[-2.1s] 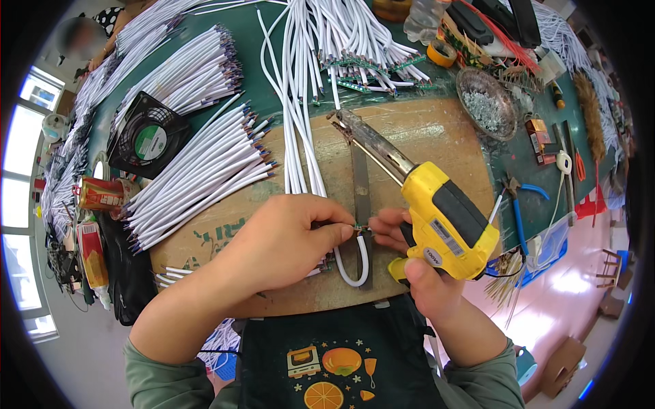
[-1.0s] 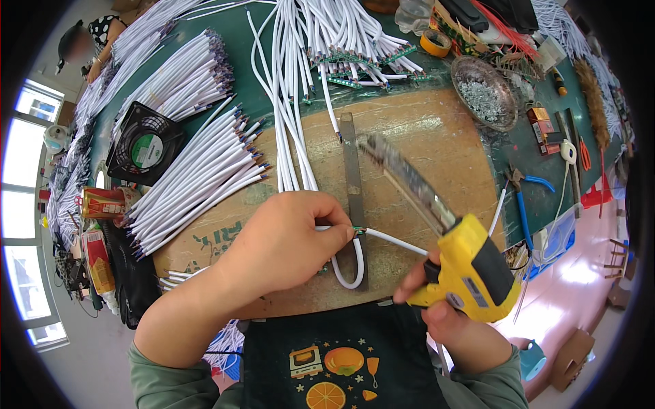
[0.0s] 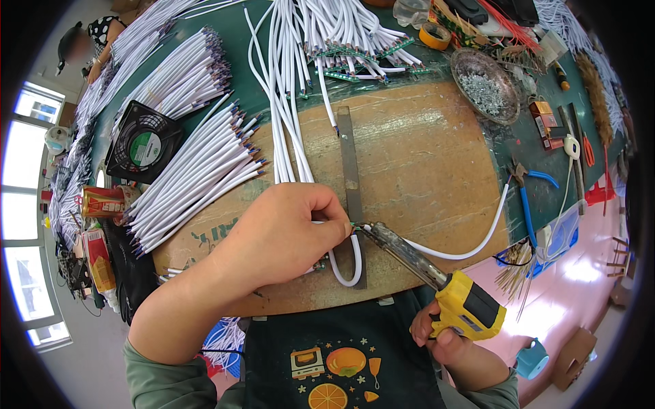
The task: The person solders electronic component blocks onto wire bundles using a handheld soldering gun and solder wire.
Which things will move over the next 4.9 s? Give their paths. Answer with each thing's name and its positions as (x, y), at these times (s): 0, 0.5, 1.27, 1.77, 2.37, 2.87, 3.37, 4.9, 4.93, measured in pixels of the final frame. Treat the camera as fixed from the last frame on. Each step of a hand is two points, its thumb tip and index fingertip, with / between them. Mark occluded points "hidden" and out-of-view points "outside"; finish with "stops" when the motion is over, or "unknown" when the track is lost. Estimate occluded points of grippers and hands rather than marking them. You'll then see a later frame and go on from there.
yellow soldering gun: (458, 297) (458, 296) (498, 282) (585, 283) (590, 260) (588, 248) (591, 291) (500, 208) (498, 207)
white cable assembly with green circuit board: (355, 227) (355, 227) (356, 227) (70, 135) hidden hidden hidden hidden hidden
white cable assembly with green circuit board: hidden hidden hidden (321, 262) (321, 262) (321, 262) (321, 262) (320, 282) (319, 288)
right hand: (445, 340)/(431, 307) (442, 340)/(433, 314) (481, 334)/(467, 281) (562, 321)/(559, 264) (569, 283)/(562, 235) (578, 266)/(570, 208) (605, 311)/(611, 245) (482, 261)/(460, 207) (477, 265)/(457, 208)

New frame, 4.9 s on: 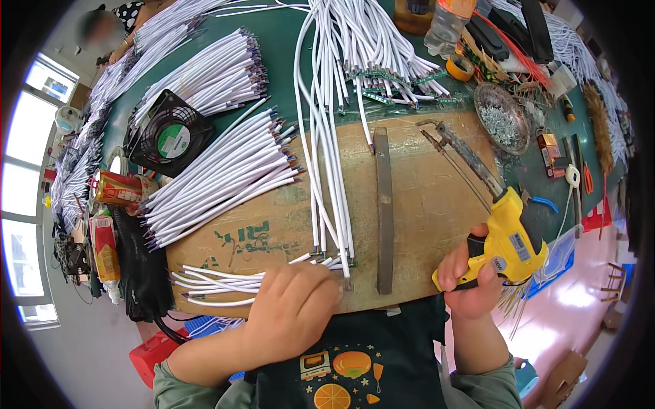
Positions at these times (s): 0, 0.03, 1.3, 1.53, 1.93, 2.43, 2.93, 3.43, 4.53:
yellow soldering gun: (509, 225) (508, 224) (465, 286) (489, 287) (486, 306) (480, 315) (478, 312) (477, 311) (494, 289)
white cable assembly with green circuit board: (347, 285) (348, 291) (383, 290) (383, 266) (386, 263) (386, 263) (385, 263) (386, 263) (378, 294)
left hand: (330, 296)/(330, 288) (330, 300)/(332, 291) (369, 302)/(369, 285) (374, 268)/(367, 263) (377, 266)/(370, 260) (374, 268)/(368, 261) (374, 267)/(366, 264) (375, 267)/(367, 264) (352, 305)/(348, 288)
right hand: (493, 269)/(474, 223) (489, 272)/(472, 224) (438, 345)/(427, 286) (456, 338)/(457, 280) (466, 353)/(456, 301) (473, 354)/(451, 324) (473, 349)/(452, 325) (473, 349)/(452, 329) (471, 339)/(459, 290)

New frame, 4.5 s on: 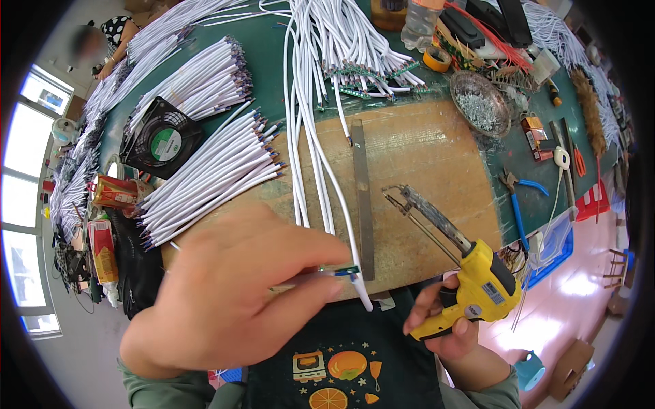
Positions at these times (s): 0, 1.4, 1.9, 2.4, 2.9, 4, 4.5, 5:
yellow soldering gun: (481, 274) (551, 238) (502, 188) (522, 192) (481, 231) (465, 224) (450, 228) (436, 234)
white cable assembly with green circuit board: (350, 271) (396, 217) (330, 239) (370, 256) (375, 259) (367, 246) stops
short white cable: hidden hidden hidden hidden (253, 177) (186, 237) (254, 260) (258, 260)
left hand: (327, 284)/(322, 266) (397, 254)/(400, 239) (313, 139)/(310, 127) (334, 150)/(330, 139) (267, 177)/(262, 162) (276, 211)/(276, 198) (340, 257)/(345, 244) (341, 257)/(343, 248)
right hand: (461, 326)/(445, 277) (526, 264)/(525, 218) (481, 217)/(476, 175) (492, 224)/(483, 177) (458, 276)/(445, 222) (436, 274)/(431, 214) (426, 286)/(418, 219) (410, 297)/(403, 228)

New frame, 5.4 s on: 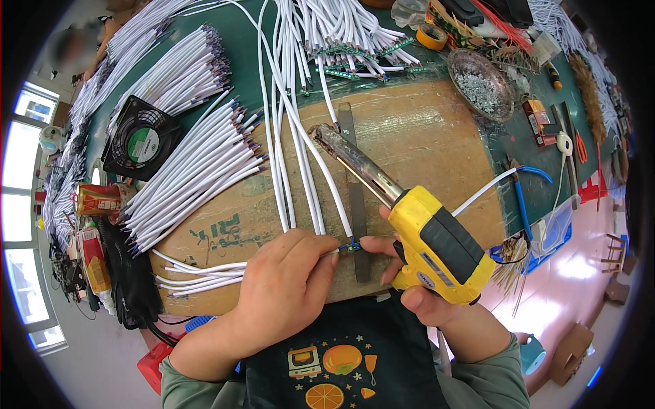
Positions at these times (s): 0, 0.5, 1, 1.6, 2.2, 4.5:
yellow soldering gun: (430, 233) (419, 235) (416, 236) (413, 236) (414, 236) (460, 315)
short white cable: (242, 266) (246, 264) (249, 259) (252, 245) stops
left hand: (331, 258)/(332, 248) (335, 264)/(336, 252) (338, 266)/(340, 256) (334, 257)/(341, 245) (336, 256)/(344, 243) (341, 256)/(348, 243)
right hand: (399, 308)/(394, 221) (390, 303)/(392, 225) (389, 297)/(388, 235) (387, 296)/(387, 234) (387, 296)/(390, 230) (441, 353)/(437, 318)

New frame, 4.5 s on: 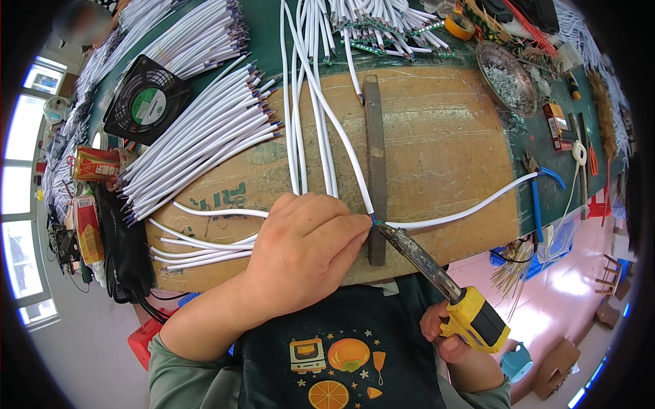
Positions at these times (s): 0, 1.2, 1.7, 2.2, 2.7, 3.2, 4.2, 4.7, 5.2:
yellow soldering gun: (469, 312) (498, 292) (521, 276) (474, 157) (466, 173) (490, 267) (481, 266) (481, 262) (500, 259)
white cable assembly with green circuit board: (376, 222) (373, 229) (381, 279) (376, 175) (380, 176) (379, 180) (378, 180) hidden hidden
short white cable: (263, 214) (248, 225) (220, 292) (203, 229) (224, 218) (233, 214) (237, 212) hidden hidden
left hand: (355, 236)/(365, 223) (341, 239)/(359, 225) (359, 290)/(356, 273) (361, 185)/(354, 188) (362, 185)/(355, 185) (366, 183)/(356, 184) (367, 183)/(357, 182) unknown
right hand: (447, 349)/(445, 313) (467, 345)/(462, 276) (476, 329)/(458, 246) (453, 225)/(437, 142) (455, 244)/(425, 170) (466, 308)/(450, 284) (471, 307)/(448, 273) (475, 304)/(447, 283) (492, 309)/(464, 260)

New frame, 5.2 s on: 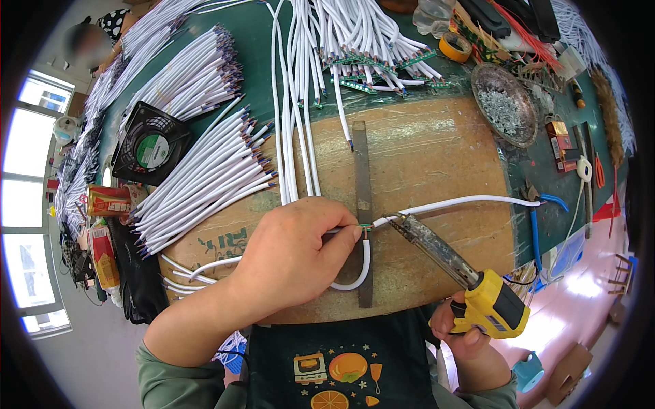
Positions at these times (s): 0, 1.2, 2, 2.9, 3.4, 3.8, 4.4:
yellow soldering gun: (488, 297) (603, 318) (575, 262) (558, 230) (545, 226) (546, 237) (535, 242)
white cable assembly with green circuit board: hidden (302, 282) (302, 282) (302, 282) (302, 282) (302, 282) (310, 308)
right hand: (475, 345)/(454, 296) (583, 341)/(589, 290) (575, 282)/(562, 220) (542, 261)/(526, 216) (530, 255)/(512, 213) (532, 271)/(513, 221) (518, 281)/(501, 230)

